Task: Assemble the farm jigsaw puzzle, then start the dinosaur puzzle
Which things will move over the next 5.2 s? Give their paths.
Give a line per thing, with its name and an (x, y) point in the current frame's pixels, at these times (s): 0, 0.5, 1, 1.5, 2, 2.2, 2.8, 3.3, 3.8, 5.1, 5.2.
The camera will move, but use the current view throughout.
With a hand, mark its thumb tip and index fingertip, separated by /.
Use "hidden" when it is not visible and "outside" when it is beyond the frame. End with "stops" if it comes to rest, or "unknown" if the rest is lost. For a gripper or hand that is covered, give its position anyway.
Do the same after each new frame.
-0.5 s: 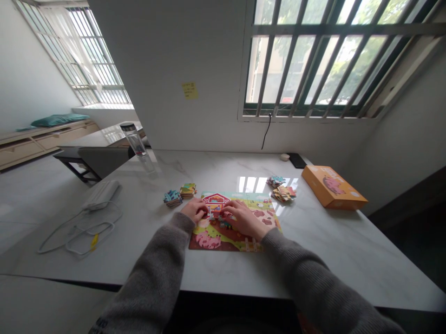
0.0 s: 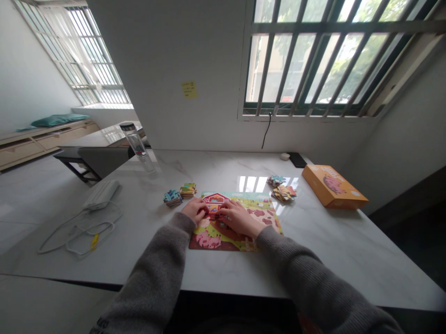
farm jigsaw puzzle: (234, 234) (234, 234) (234, 234) (239, 219) (238, 210) (237, 204) (234, 184) (232, 173) (233, 165) (230, 160) (229, 160)
left hand: (203, 211)/(208, 213) (212, 217)/(215, 215) (210, 241)/(213, 225) (201, 269)/(208, 255) (204, 251)/(209, 239) (205, 242)/(209, 231) (214, 211)/(214, 202) (220, 195)/(217, 186) (220, 185)/(218, 178) (219, 181)/(217, 174) (219, 181)/(216, 174)
right hand: (218, 219)/(216, 217) (223, 223)/(215, 218) (252, 248)/(240, 236) (279, 271)/(265, 257) (272, 260)/(263, 244) (268, 250)/(260, 234) (253, 216)/(252, 206) (246, 197)/(248, 187) (245, 185)/(248, 179) (246, 176)/(249, 169) (245, 176)/(248, 169)

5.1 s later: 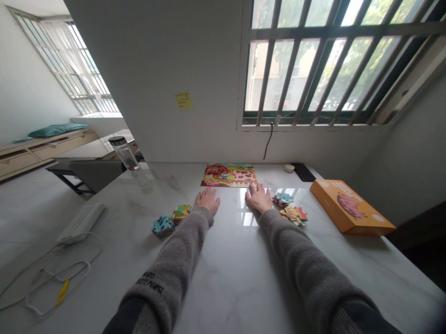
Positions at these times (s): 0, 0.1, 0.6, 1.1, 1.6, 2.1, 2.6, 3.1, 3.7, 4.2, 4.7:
farm jigsaw puzzle: (229, 175) (228, 175) (220, 175) (204, 174) (198, 174) stops
left hand: (218, 198)/(215, 190) (218, 198)/(215, 190) (216, 198)/(213, 191) (216, 202)/(212, 194) (217, 202)/(213, 195) (218, 203)/(215, 194) (221, 212)/(219, 203) (202, 216)/(202, 210) (193, 212)/(187, 209) (201, 215)/(196, 209) (200, 214)/(198, 207)
right hand: (248, 193)/(251, 184) (246, 192)/(249, 183) (239, 192)/(241, 182) (226, 194)/(226, 183) (221, 193)/(219, 183) (240, 202)/(240, 192) (251, 223)/(248, 211) stops

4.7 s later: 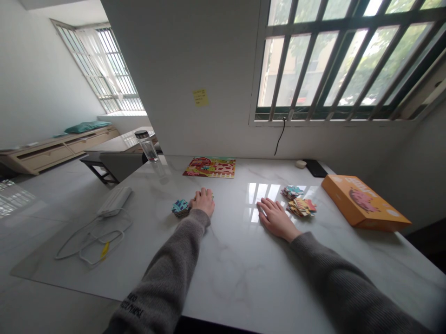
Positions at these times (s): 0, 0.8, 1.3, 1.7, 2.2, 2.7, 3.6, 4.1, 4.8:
stack of green and yellow puzzle pieces: (193, 204) (244, 221) (241, 223) (243, 225) (243, 223) (250, 222) (250, 222) (251, 224) (252, 227)
green and yellow puzzle piece: hidden hidden (241, 219) (243, 221) (243, 222) (250, 222) hidden hidden (252, 225)
left hand: (212, 201)/(210, 195) (244, 223)/(243, 223) (241, 234)/(239, 212) (242, 235)/(242, 214) (243, 237)/(247, 211) (246, 231)/(247, 213) (250, 231)/(244, 222) (246, 232)/(245, 221) (250, 239)/(250, 216)
right hand: (261, 214)/(257, 204) (260, 214)/(257, 204) (244, 224)/(243, 214) (244, 225)/(242, 215) (244, 229)/(240, 210) (250, 226)/(245, 212) (255, 227)/(252, 202) (257, 233)/(250, 209) (257, 226)/(252, 216)

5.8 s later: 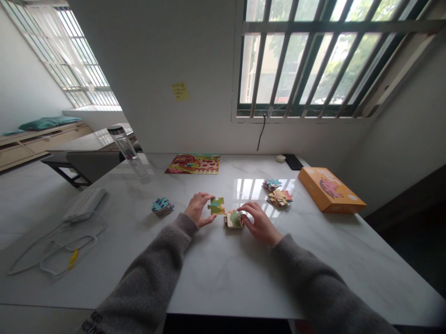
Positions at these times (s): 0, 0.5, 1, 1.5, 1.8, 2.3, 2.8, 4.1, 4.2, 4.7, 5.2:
green and yellow puzzle piece: (217, 205) (213, 215) stops
olive green puzzle piece: (235, 218) (233, 218) (235, 220) (247, 206) (249, 205) (248, 203) (230, 217) (224, 246) stops
cream and teal puzzle piece: hidden hidden hidden (236, 220) (236, 220) (217, 200) (213, 208) (208, 214) stops
left hand: (214, 214)/(215, 198) (209, 223)/(210, 208) (222, 224)/(223, 207) (230, 228)/(230, 216) (230, 230)/(230, 217) (213, 207)/(210, 200) (208, 214)/(207, 210) (215, 251)/(220, 237) (215, 247)/(221, 236) (220, 255)/(222, 236) (219, 255)/(221, 236)
right hand: (243, 214)/(237, 212) (239, 226)/(236, 220) (239, 227)/(234, 215) (250, 211)/(250, 203) (251, 209)/(250, 201) (251, 210)/(245, 199) (235, 226)/(231, 206) (231, 257)/(227, 238) (231, 258)/(228, 239) (231, 257)/(234, 246) (232, 251)/(234, 243)

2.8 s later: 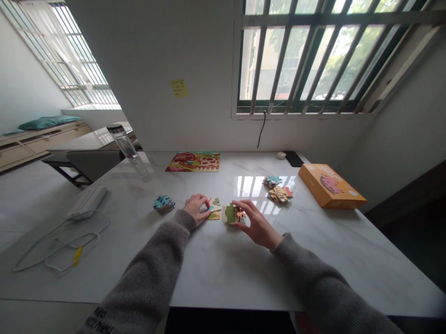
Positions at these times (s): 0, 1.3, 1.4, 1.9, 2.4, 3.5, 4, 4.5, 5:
olive green puzzle piece: (231, 213) (225, 242) (225, 242) (226, 241) (226, 240) (226, 239) (231, 252) (228, 246) (222, 239)
left hand: (209, 211)/(208, 207) (217, 247)/(221, 233) (216, 243)/(222, 232) (222, 251)/(223, 232) (220, 250)/(222, 233) (218, 250)/(225, 228) (225, 261)/(219, 246) (218, 243)/(221, 228) (217, 248)/(219, 232)
right hand: (236, 222)/(232, 203) (233, 252)/(228, 234) (233, 253)/(230, 235) (232, 252)/(235, 242) (233, 246)/(236, 239) (236, 242)/(237, 241) (238, 237)/(236, 238) (240, 242)/(234, 241) (235, 238)/(232, 236)

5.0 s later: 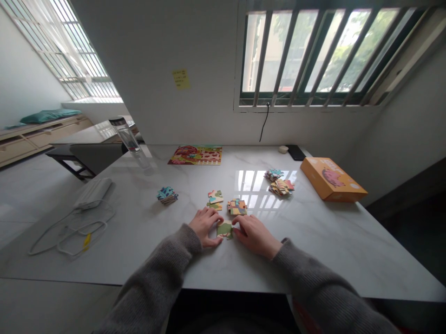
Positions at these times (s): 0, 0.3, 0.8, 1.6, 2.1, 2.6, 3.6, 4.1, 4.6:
green and yellow puzzle piece: (215, 206) (215, 206) (217, 195) stops
olive green puzzle piece: (224, 229) (214, 220) (216, 206) (211, 209) stops
orange and yellow patterned puzzle piece: (237, 205) (237, 205) (235, 205) (238, 204) (230, 216) (223, 213) (212, 184) (216, 185) hidden
orange and blue puzzle piece: hidden hidden hidden hidden (236, 207) (236, 208) (247, 194) (235, 199) (217, 188)
left hand: (219, 238)/(221, 222) (208, 226)/(211, 213) (213, 212)/(214, 201) (210, 210)/(209, 191) (228, 222)/(230, 209) (225, 219)/(225, 208) (212, 187)/(210, 183) (229, 205)/(231, 197) (214, 193)/(213, 191)
right hand: (236, 228)/(234, 226) (245, 215)/(238, 209) (244, 214)/(237, 208) (245, 214)/(239, 203) (239, 222)/(233, 209) (244, 213)/(238, 206) (250, 200)/(251, 194) (241, 205)/(237, 196) (242, 209)/(238, 202)

